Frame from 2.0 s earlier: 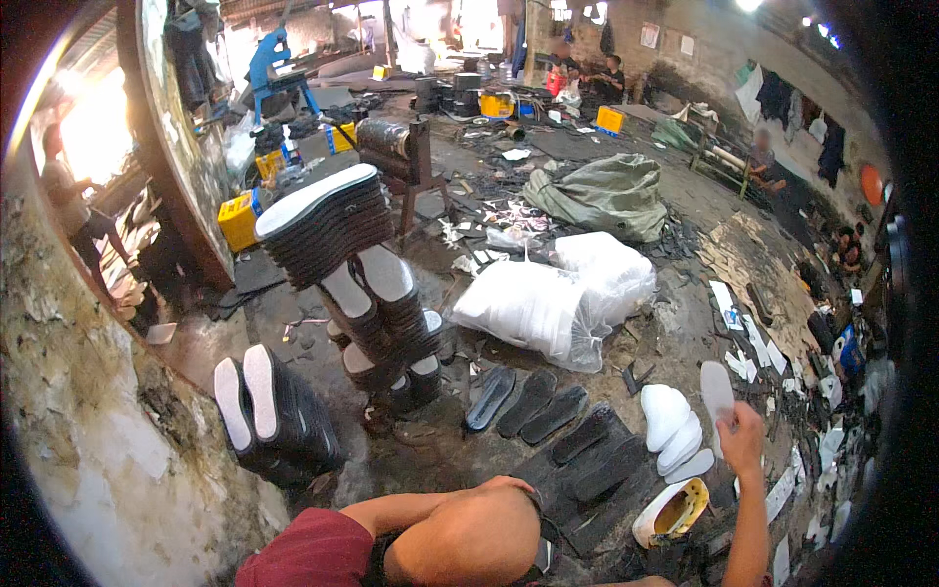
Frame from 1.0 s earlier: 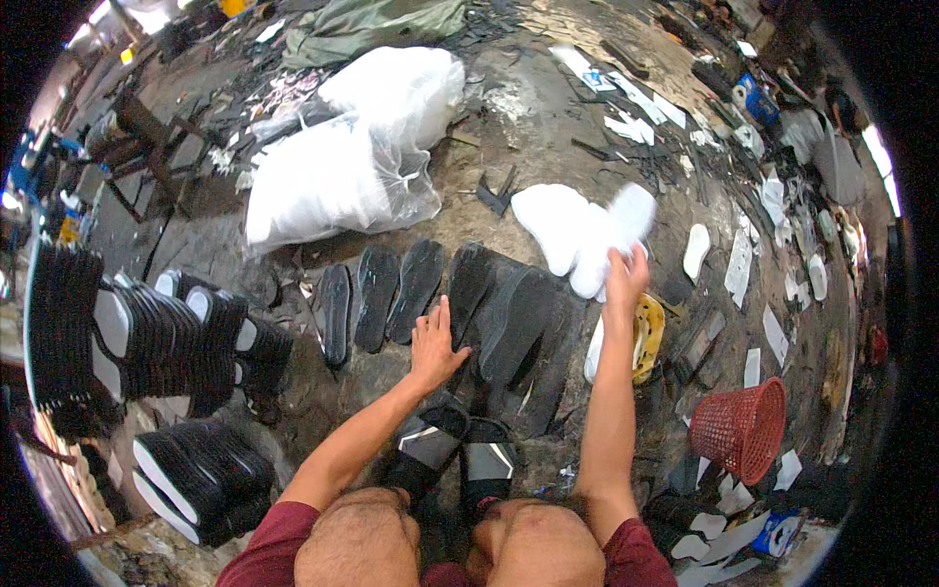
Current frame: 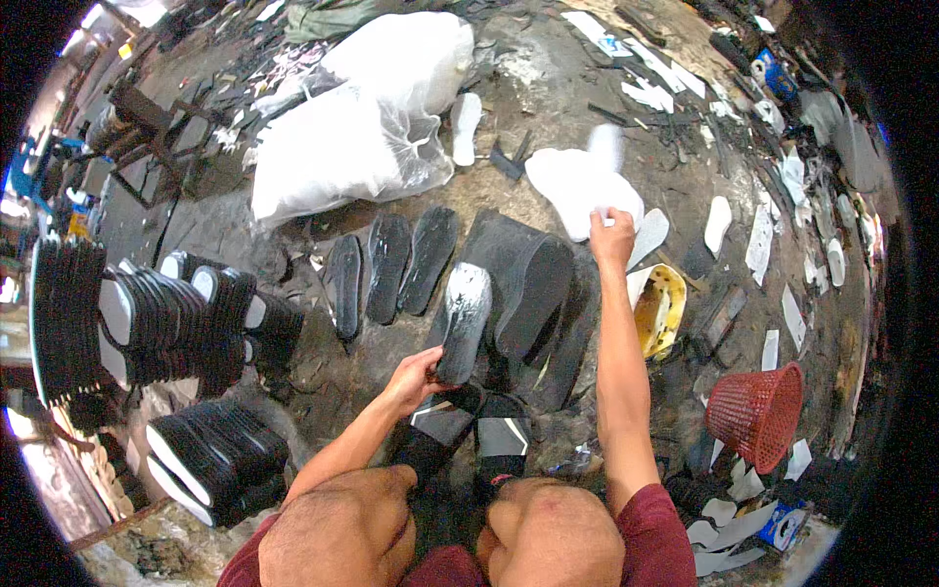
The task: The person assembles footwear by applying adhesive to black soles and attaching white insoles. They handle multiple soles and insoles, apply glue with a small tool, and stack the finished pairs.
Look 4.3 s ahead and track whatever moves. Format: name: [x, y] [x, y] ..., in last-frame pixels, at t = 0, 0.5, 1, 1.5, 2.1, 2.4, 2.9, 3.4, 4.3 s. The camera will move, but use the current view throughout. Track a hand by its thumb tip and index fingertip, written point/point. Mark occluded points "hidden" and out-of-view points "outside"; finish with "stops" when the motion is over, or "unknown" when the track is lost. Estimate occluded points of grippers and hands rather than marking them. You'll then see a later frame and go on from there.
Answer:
white insole: [605, 169] [462, 300] [472, 310] [491, 322] [508, 294] [521, 286] [521, 286] [521, 286] hidden
white insole: hidden hidden hidden hidden hidden [621, 212] [635, 201] [541, 266] [493, 315]
black sole: [464, 323] [448, 324] [464, 308] [475, 320] [478, 300] [485, 299] [485, 299] hidden hidden
black sole: [427, 260] [427, 260] [427, 260] [427, 260] [427, 260] [429, 251] [435, 253] [481, 314] [488, 318]
left hand: [438, 349]/[451, 350] [445, 351]/[456, 347] [466, 376]/[463, 342] [465, 365]/[464, 334] [460, 352]/[455, 317] [424, 298]/[406, 275] [429, 298]/[406, 265] [462, 334]/[468, 322] [480, 373]/[476, 329]
right hand: [591, 212]/[599, 212] [460, 347]/[464, 325] [493, 296]/[505, 275] [490, 287]/[501, 250] [490, 241]/[496, 221] [604, 237]/[624, 230] [616, 234]/[623, 235] [524, 306]/[534, 290] [502, 302]/[511, 284]

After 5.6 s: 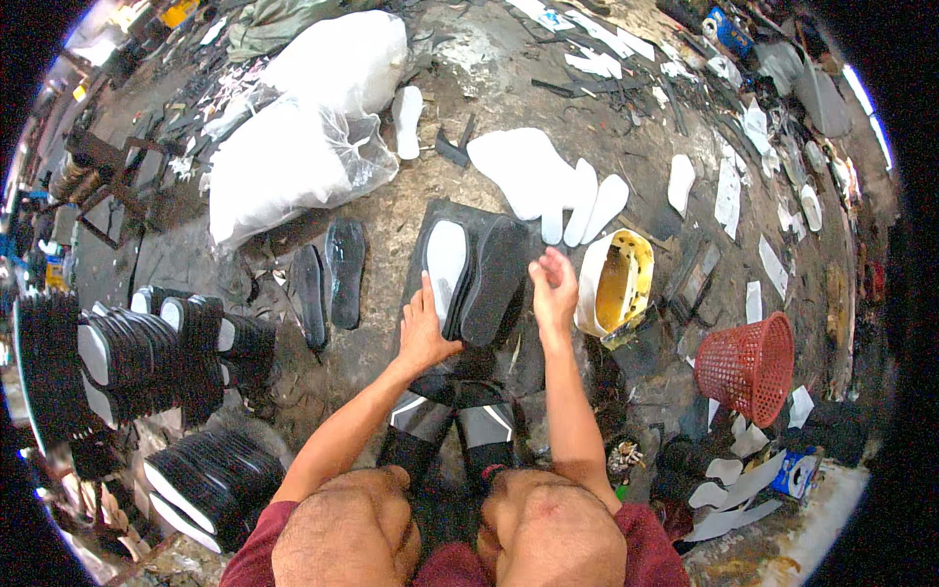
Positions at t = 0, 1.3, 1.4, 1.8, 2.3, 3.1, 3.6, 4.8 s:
white insole: [445, 264] [393, 272] stops
white insole: [553, 213] [479, 252] [456, 264] [428, 280] [440, 300] [440, 264] [440, 264] hidden
white insole: [581, 201] [581, 201] [581, 201] [581, 201] [581, 201] [585, 190] [568, 199] [451, 303]
black sole: [449, 273] [417, 266] stops
black sole: [345, 273] [428, 299] [426, 287] [434, 292] [446, 301] [440, 286] hidden hidden
black sole: [310, 296] [310, 296] [310, 296] [310, 296] [310, 296] [310, 291] [428, 295] [446, 307]
left hand: [454, 340]/[419, 273] [439, 354]/[402, 302] [426, 335]/[409, 310] [433, 345]/[423, 316] [444, 360]/[437, 323] [325, 326]/[278, 308] [438, 355]/[405, 304] [440, 366]/[429, 324]
right hand: [533, 266]/[548, 250] [473, 292]/[475, 271] [453, 302]/[460, 280] [431, 320]/[438, 296] [454, 282]/[462, 265] [567, 217]/[576, 212] [566, 217]/[583, 214] [456, 291]/[489, 243]

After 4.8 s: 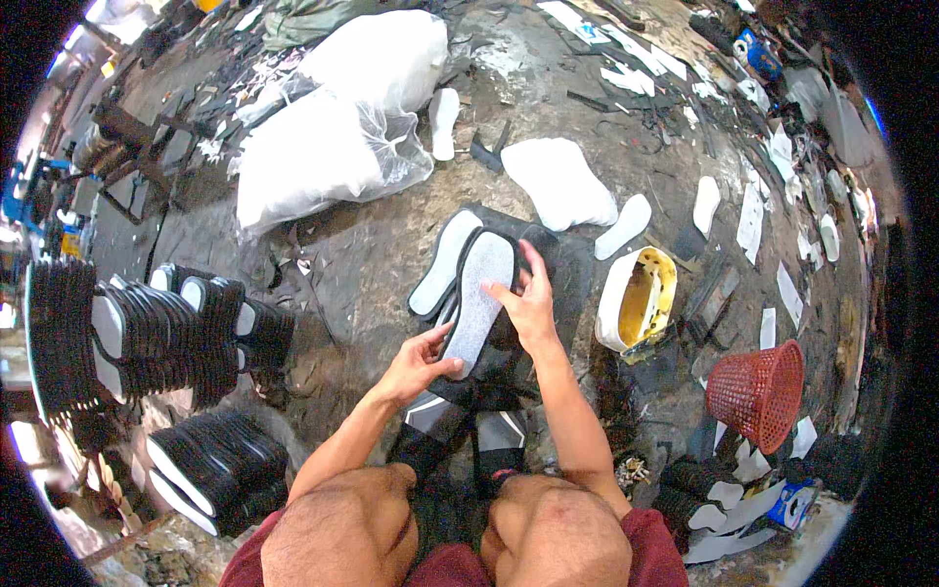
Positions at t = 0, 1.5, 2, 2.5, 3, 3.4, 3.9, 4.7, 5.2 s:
white insole: [443, 263] [443, 263] [443, 263] [443, 263] [443, 263] [443, 263] [443, 263] [458, 222] hidden
white insole: [480, 301] [430, 257] [430, 257] [430, 257] [430, 257] [430, 257] [430, 257] hidden hidden
white insole: [624, 226] [631, 215] [592, 224] [522, 276] [531, 284] [511, 315] [510, 325] [431, 257] [442, 262]
black sole: [442, 267] [442, 267] [442, 267] [442, 267] [442, 267] [442, 267] [442, 267] [465, 230] hidden
black sole: hidden [478, 278] [479, 274] [479, 274] [479, 274] [479, 274] [479, 274] [485, 258] hidden
black sole: [474, 304] [434, 260] [434, 260] [434, 260] [434, 260] [434, 260] [434, 260] hidden hidden
black sole: [525, 277] [525, 277] [515, 281] [512, 291] [520, 284] [515, 317] [513, 326] [428, 268] [438, 272]
left hand: [461, 362]/[453, 320] [472, 320]/[459, 275] [505, 352]/[464, 282] [510, 354]/[470, 286] [502, 341]/[493, 315] [503, 346]/[501, 317] [498, 349]/[503, 332] [430, 282]/[415, 256] [449, 265]/[444, 255]
right hand: [484, 290]/[519, 245] [593, 218]/[609, 222] [575, 249]/[580, 237] [511, 309]/[521, 289] [544, 273]/[559, 257] [525, 289]/[542, 265] [515, 276]/[527, 255] [452, 298]/[472, 265] [450, 287]/[486, 263]

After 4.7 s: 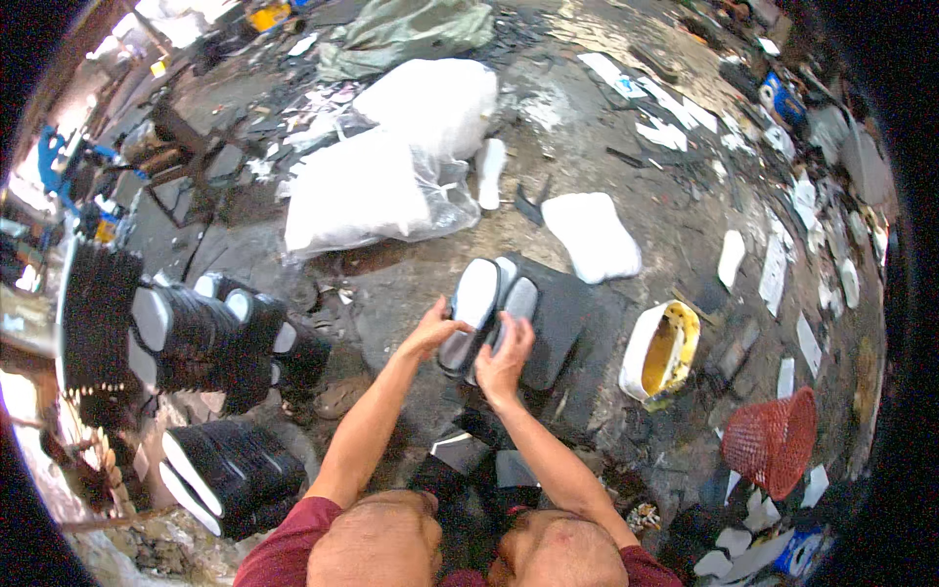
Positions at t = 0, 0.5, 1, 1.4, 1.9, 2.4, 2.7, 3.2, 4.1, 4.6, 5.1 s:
stack of black soles with white insoles: [484, 318] [491, 319] [483, 319] [421, 343] [411, 389] [412, 403] [373, 378] [342, 357] [421, 404] [420, 396] [427, 405]
left hand: [466, 329]/[454, 302] [487, 314]/[481, 304] [488, 335]/[475, 321] [429, 393]/[375, 340] [431, 421]/[387, 380] [421, 430]/[382, 390] [395, 408]/[355, 377] [348, 398]/[326, 369] [431, 432]/[394, 394] [416, 440]/[387, 393] [384, 438]/[373, 410]
right hand: [487, 345]/[508, 316] [486, 335]/[522, 314] [468, 355]/[506, 323] [443, 387]/[462, 339] [426, 408]/[384, 363] [450, 387]/[444, 330] [430, 445]/[432, 357] [408, 419]/[403, 325] [431, 430]/[394, 365] [432, 416]/[416, 339] [456, 382]/[475, 314]

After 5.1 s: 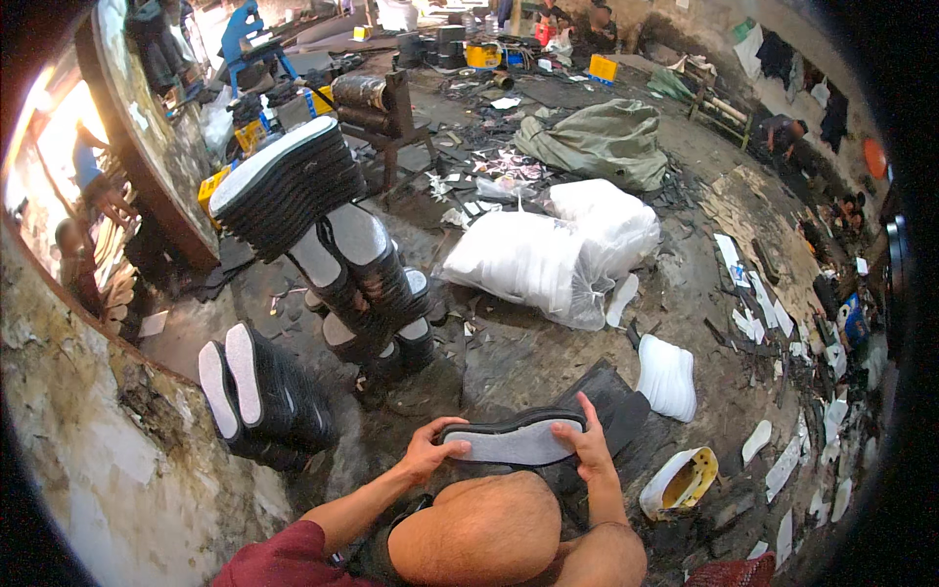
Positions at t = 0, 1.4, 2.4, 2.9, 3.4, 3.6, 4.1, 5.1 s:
stack of black soles with white insoles: [512, 439] [324, 224] stops
flat black glue spreader: hidden hidden [710, 510] [713, 482] [705, 507] [757, 448] [640, 399] [623, 405]
left hand: [468, 446]/[465, 421] [252, 228]/[278, 240] [595, 478]/[618, 448] [579, 460]/[609, 442] [579, 464]/[602, 437] [569, 471]/[577, 443] [568, 466]/[577, 445] [571, 465]/[580, 407]
right hand: [556, 427]/[581, 390] [592, 436]/[602, 413] [701, 509]/[710, 511] [715, 486]/[723, 481] [708, 518]/[718, 505] [754, 460]/[766, 447] [642, 400]/[656, 391] [629, 425]/[627, 406]

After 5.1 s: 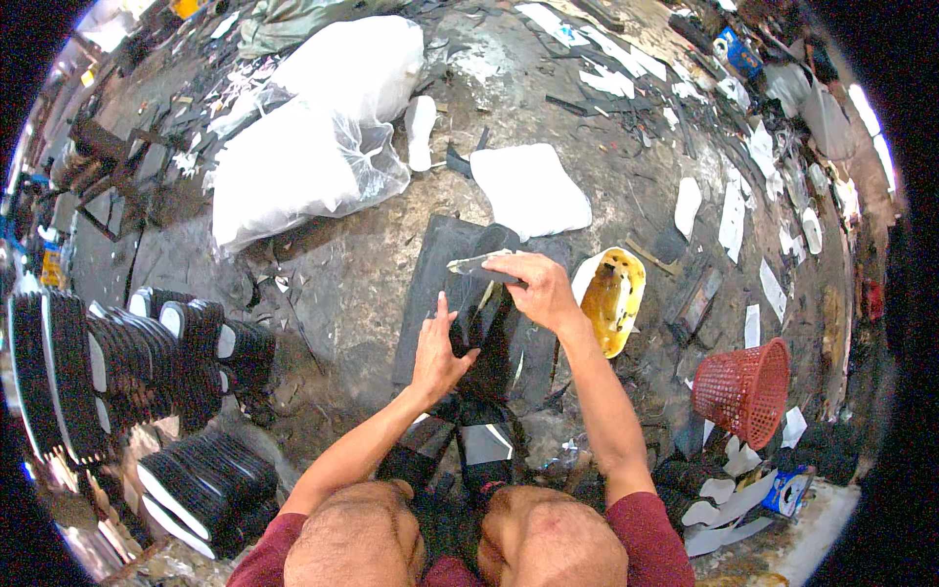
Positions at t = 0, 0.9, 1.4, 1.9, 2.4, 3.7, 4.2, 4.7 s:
black sole: [478, 286] [483, 288] [446, 284] [372, 279] stops
flat black glue spreader: [484, 267] [466, 365] [567, 261] [596, 278] [533, 246] [496, 279] [501, 272] [537, 331]
left hand: [475, 356]/[437, 294] [426, 324]/[399, 290] [445, 336]/[391, 280] [413, 339]/[385, 297] [476, 355]/[470, 321] [470, 363]/[437, 303] [464, 361]/[435, 306] [468, 353]/[432, 301]
right hand: [508, 284]/[490, 266] [495, 381]/[482, 358] [570, 276]/[584, 247] [591, 290]/[610, 267] [534, 252]/[551, 232] [519, 292]/[503, 274] [518, 292]/[502, 274] [540, 352]/[546, 324]

